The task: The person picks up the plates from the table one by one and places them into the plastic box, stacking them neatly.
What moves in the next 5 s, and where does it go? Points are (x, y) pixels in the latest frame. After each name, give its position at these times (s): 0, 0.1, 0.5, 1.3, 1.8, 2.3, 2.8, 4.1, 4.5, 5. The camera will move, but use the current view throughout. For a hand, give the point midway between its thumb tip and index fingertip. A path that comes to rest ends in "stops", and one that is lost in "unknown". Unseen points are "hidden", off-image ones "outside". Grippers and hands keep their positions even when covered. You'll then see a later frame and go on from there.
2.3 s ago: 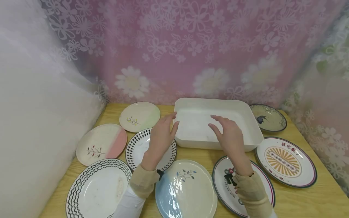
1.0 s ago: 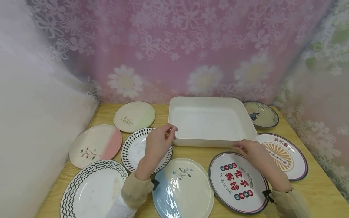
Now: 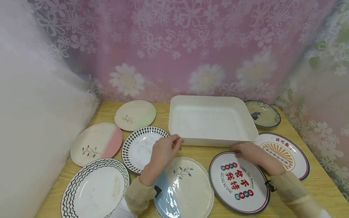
white plate with red Chinese characters: (239, 182) (239, 182) (241, 183) (248, 177) (239, 162) (218, 146) (207, 150) (200, 123) (209, 112) (213, 114)
left hand: (186, 141) (186, 142) (187, 143) (186, 143) (186, 142) (191, 137) (185, 141) (179, 121) (190, 111) (198, 112)
right hand: (235, 154) (236, 154) (240, 154) (252, 148) (253, 139) (241, 133) (229, 140) (247, 124) (255, 126) (256, 127)

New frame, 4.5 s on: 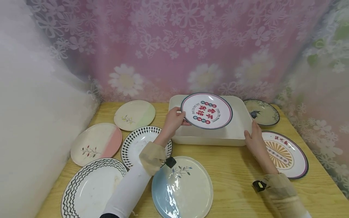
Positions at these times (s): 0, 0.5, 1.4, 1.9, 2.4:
white plate with red Chinese characters: (207, 111) (211, 114) (218, 119) (222, 122) (223, 121)
left hand: (189, 110) (197, 111) (205, 116) (207, 120) (207, 119)

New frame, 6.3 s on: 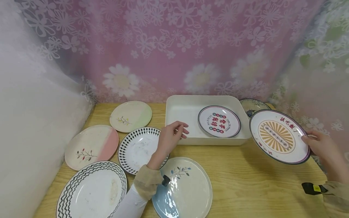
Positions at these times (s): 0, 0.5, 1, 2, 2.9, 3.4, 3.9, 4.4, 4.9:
white plate with orange sunburst: hidden (240, 127) (217, 137) (206, 144) (205, 126) (211, 113) (216, 111) (219, 118) (219, 120)
left hand: (189, 126) (192, 127) (193, 127) (186, 131) (184, 119) (190, 107) (198, 104) (204, 110) (205, 113)

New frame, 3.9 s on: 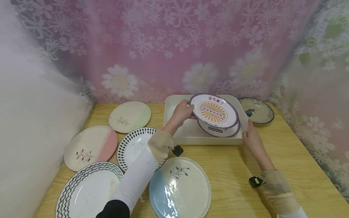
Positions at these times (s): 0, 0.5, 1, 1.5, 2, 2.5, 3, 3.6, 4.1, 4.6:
white plate with orange sunburst: (214, 111) (219, 117) (221, 118) (219, 119) (223, 119) (221, 120) (221, 124) stops
left hand: (196, 104) (202, 110) (203, 113) (201, 114) (202, 114) (201, 114) (204, 113) (208, 109) (204, 111) (201, 125)
right hand: (252, 125) (252, 125) (252, 125) (252, 125) (252, 125) (252, 125) (252, 125) (250, 124) (275, 112) unknown

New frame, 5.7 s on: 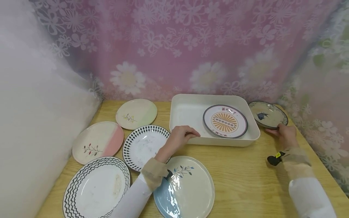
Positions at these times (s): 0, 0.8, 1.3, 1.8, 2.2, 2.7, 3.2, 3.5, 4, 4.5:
beige dish with blue fish: (268, 115) (257, 110) (247, 106) (227, 119) (217, 129) (211, 134) (209, 137) (208, 134) (206, 121) (209, 111)
left hand: (202, 136) (201, 136) (201, 136) (200, 127) (198, 124) (195, 135) (192, 135) (191, 131) (191, 124) (194, 114)

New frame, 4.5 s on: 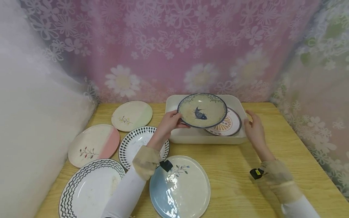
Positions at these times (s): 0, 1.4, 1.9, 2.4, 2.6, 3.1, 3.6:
beige dish with blue fish: (202, 111) (216, 119) (217, 118) (220, 119) stops
left hand: (188, 114) (206, 118) (207, 118) (206, 117) stops

